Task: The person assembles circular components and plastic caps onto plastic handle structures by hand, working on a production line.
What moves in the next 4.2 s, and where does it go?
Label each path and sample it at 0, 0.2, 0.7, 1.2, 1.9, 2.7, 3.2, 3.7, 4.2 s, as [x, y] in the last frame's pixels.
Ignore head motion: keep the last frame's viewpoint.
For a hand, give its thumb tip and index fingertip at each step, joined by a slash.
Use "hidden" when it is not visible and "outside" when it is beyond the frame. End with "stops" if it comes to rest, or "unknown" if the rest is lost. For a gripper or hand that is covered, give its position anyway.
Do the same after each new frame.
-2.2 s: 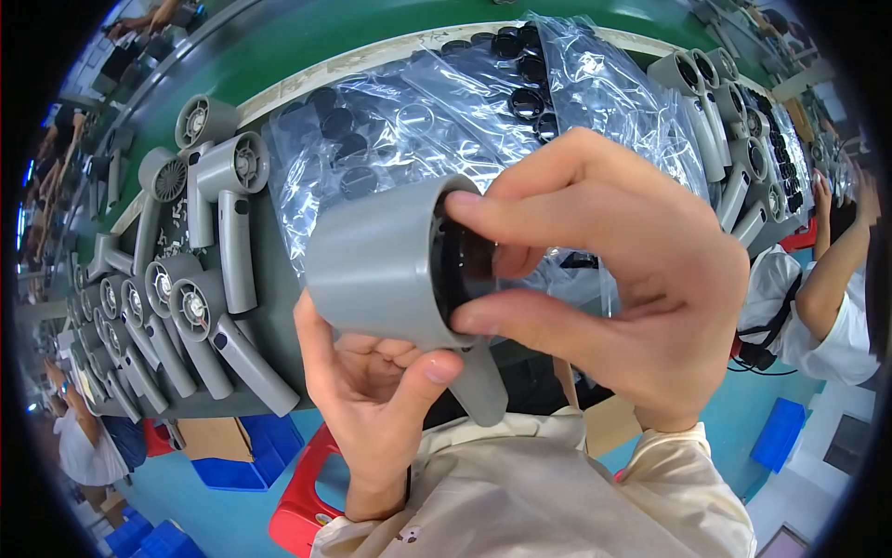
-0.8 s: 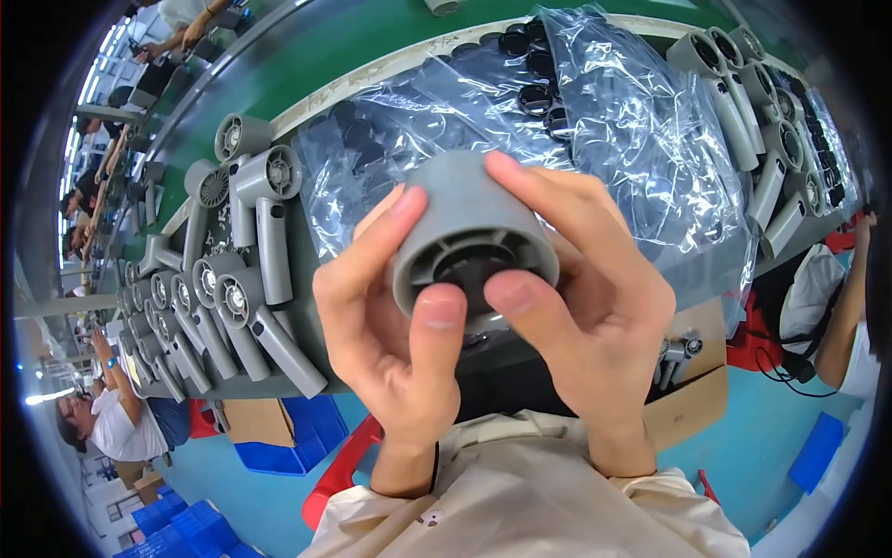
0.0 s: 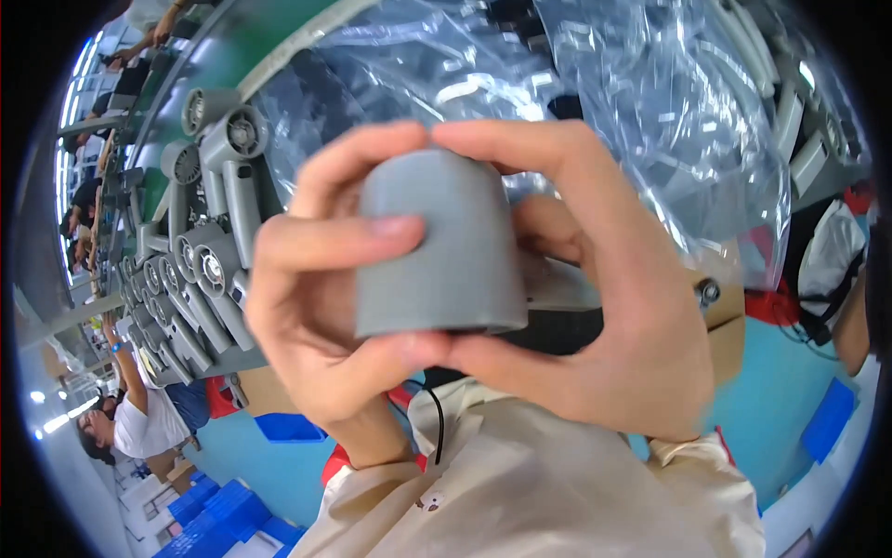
gray handheld fan housing: [449, 251] [482, 417] [522, 406] [527, 378] [509, 245] [423, 259] [473, 362] [361, 327] [353, 346]
round black cap: hidden hidden hidden hidden [589, 366] [511, 357] [453, 380] [381, 405] hidden
left hand: [423, 375]/[363, 208] [481, 476]/[456, 436] [529, 444]/[540, 414] [521, 426]/[516, 340] [548, 415]/[445, 274] [483, 365]/[383, 234] [368, 522]/[263, 424] [333, 431]/[267, 299] [313, 468]/[273, 321]
right hand: [468, 334]/[461, 131] [474, 475]/[474, 341] [514, 453]/[522, 373] [511, 445]/[543, 306] [585, 392]/[593, 202] [495, 375]/[528, 227] [479, 556]/[584, 183] [412, 471]/[434, 221] [384, 457]/[412, 256]

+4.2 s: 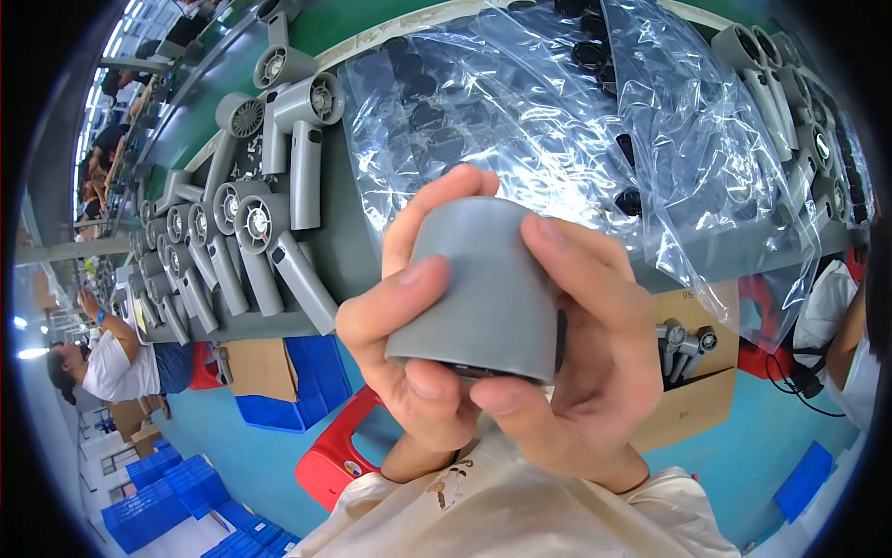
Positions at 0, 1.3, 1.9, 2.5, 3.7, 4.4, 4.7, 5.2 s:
gray handheld fan housing: [481, 293] [580, 281] [602, 353] [534, 316] [502, 417] outside outside outside
round black cap: hidden [537, 304] [595, 284] [515, 351] [495, 427] outside outside outside
left hand: [406, 416]/[400, 257] [540, 306]/[518, 186] [521, 307]/[590, 207] [529, 391]/[504, 286] [508, 444]/[516, 428] [307, 309]/[308, 254] [279, 304]/[280, 289] [220, 288]/[228, 272]
right hand: [463, 417]/[543, 228] [571, 346]/[632, 216] [642, 335]/[597, 283] [538, 383]/[583, 243] [488, 447]/[502, 390] [510, 36]/[578, 11] outside outside

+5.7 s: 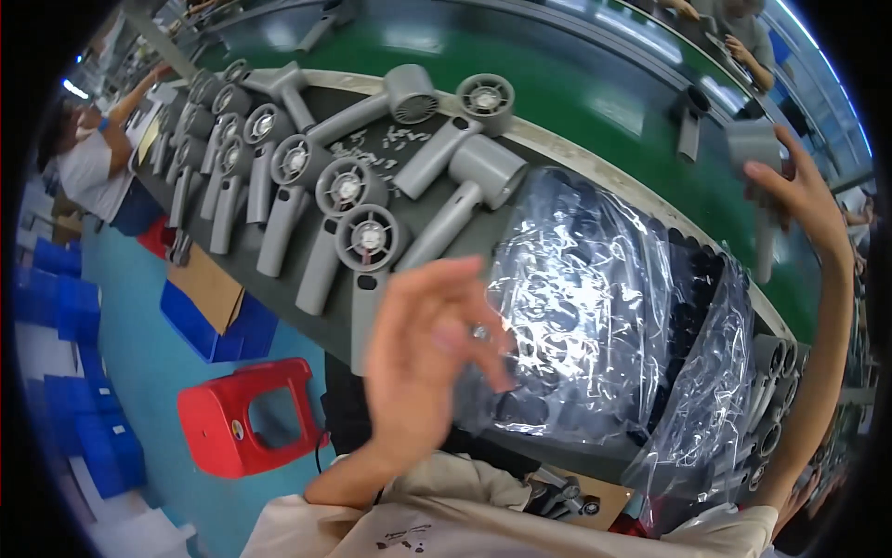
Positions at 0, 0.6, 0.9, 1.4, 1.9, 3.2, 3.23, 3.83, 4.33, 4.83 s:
gray handheld fan housing: [760, 174] [379, 341] [358, 344] [391, 381] [444, 382] [445, 397] [450, 395] [484, 397] [476, 402] [470, 404]
small gray plastic clip: hidden hidden hidden [429, 248] [439, 392] hidden hidden hidden hidden hidden
round black cap: hidden hidden hidden hidden hidden hidden hidden [718, 321] [547, 451] [525, 438]
left hand: [444, 312]/[465, 257] [298, 320]/[348, 274] [283, 319]/[328, 274] [317, 341]/[373, 298] [361, 336]/[414, 298] [392, 368]/[442, 316] [398, 364]/[447, 312] [433, 352]/[478, 317] [418, 407]/[450, 322] [412, 428]/[454, 324]
right hand: [748, 170]/[763, 128] [426, 129]/[423, 122] [426, 139]/[423, 136] [440, 266]/[446, 254] [488, 411]/[474, 405] [696, 295]/[699, 291] [697, 299]/[702, 291] [707, 335]/[722, 333] [527, 488]/[568, 416] [503, 474]/[552, 428]

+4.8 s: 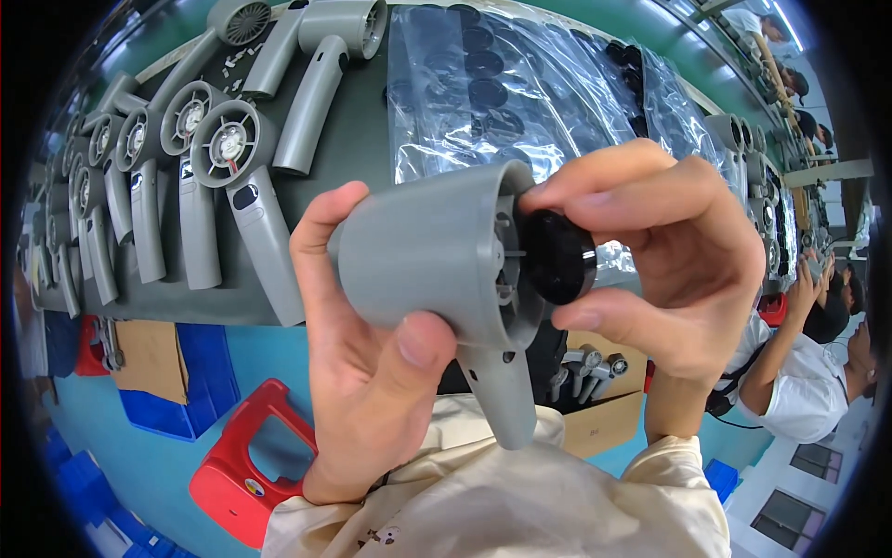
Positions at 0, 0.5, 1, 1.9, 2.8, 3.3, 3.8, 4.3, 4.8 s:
gray handheld fan housing: [446, 286] [443, 279] [440, 282] [453, 268] [468, 281] [476, 264] [573, 302] [578, 312] [530, 239]
round black cap: [559, 257] [536, 260] [508, 269] [490, 242] [488, 348] [471, 306] [573, 344] [616, 346] [573, 270]
left hand: [373, 324]/[364, 169] [422, 317]/[353, 182] [411, 321]/[350, 180] [377, 293]/[353, 176] [492, 372]/[406, 234] [462, 317]/[392, 219] [609, 356]/[512, 187] [622, 387]/[485, 201] [575, 248]/[526, 174]
right hand: [558, 338]/[591, 212] [539, 320]/[561, 218] [524, 323]/[518, 230] [529, 286]/[539, 151] [472, 366]/[514, 173] [462, 318]/[500, 198] [531, 363]/[581, 213] [604, 373]/[667, 232] [598, 278]/[608, 218]

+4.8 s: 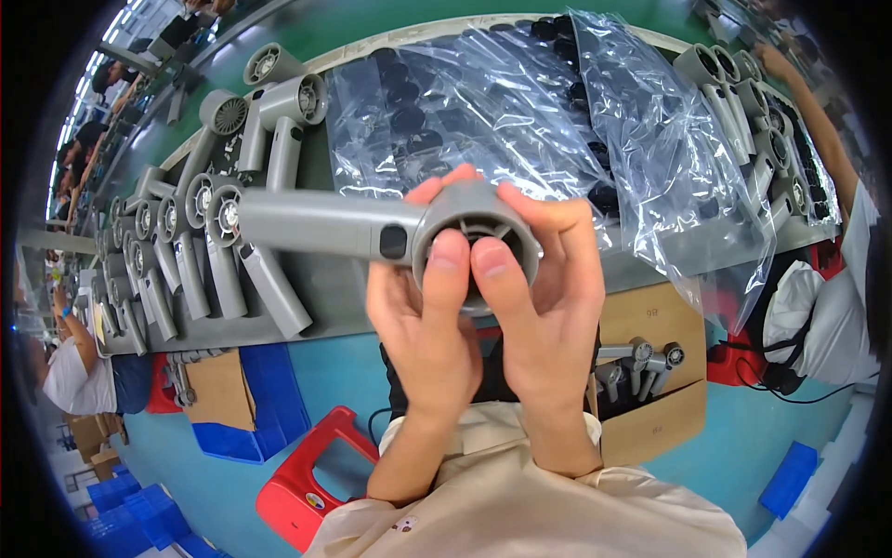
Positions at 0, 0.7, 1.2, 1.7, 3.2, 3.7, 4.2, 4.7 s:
gray handheld fan housing: [418, 237] [429, 200] [483, 200] [493, 242] [406, 306] [438, 282] [443, 310] [447, 299]
round black cap: [474, 255] [486, 285] [497, 287] [499, 318] [414, 365] [455, 308] [491, 304] [437, 240]
left hand: [453, 235]/[430, 180] [467, 299]/[384, 213] [488, 284]/[382, 179] [487, 370]/[409, 202] [395, 409]/[358, 226] [393, 349]/[385, 195] [351, 361]/[367, 206] [355, 243]/[374, 217]
right hand: [481, 257]/[510, 196] [468, 279]/[489, 176] [497, 269]/[497, 178] [501, 328]/[504, 162] [421, 409]/[472, 207] [454, 307]/[481, 187] [519, 267]/[464, 202] [527, 228]/[438, 211]

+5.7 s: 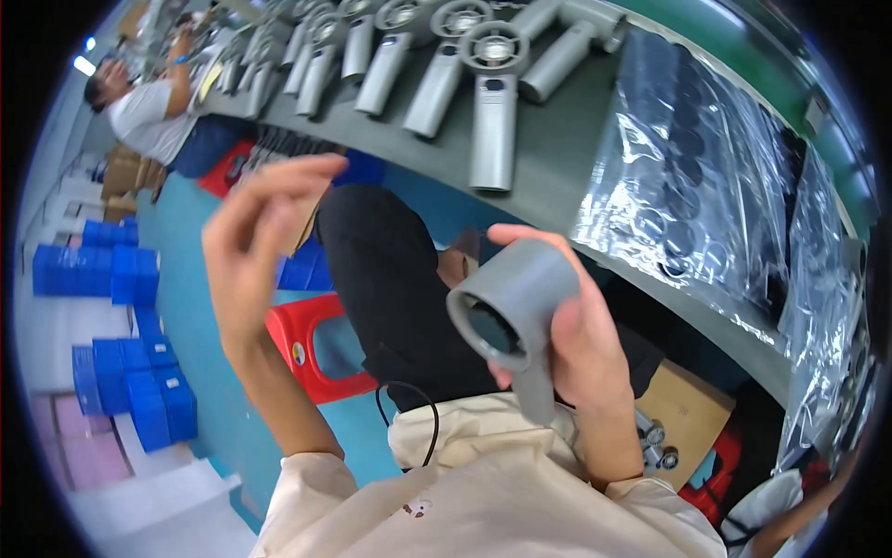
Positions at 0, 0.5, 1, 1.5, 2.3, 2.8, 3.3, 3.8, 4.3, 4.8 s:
gray handheld fan housing: [519, 314] [333, 274] [218, 341] [372, 295] [653, 266] [665, 275] [790, 136] hidden [781, 38] [781, 38]
round black cap: [491, 328] hidden hidden hidden hidden hidden [800, 90] hidden hidden hidden
left hand: [301, 216]/[324, 186] [262, 185]/[313, 233] [311, 147]/[356, 197] [317, 152]/[366, 203] [269, 184]/[316, 198] [650, 257]/[634, 166] [768, 200]/[757, 112] [540, 67]/[553, 66] [553, 111]/[564, 111] [637, 100]/[643, 101]
right hand: [585, 305]/[496, 235] [326, 325]/[364, 138] [562, 232]/[620, 142] [387, 355]/[440, 165] [665, 350]/[613, 127] [658, 309]/[700, 195] [727, 297]/[775, 264] [780, 58]/[789, 79] unknown

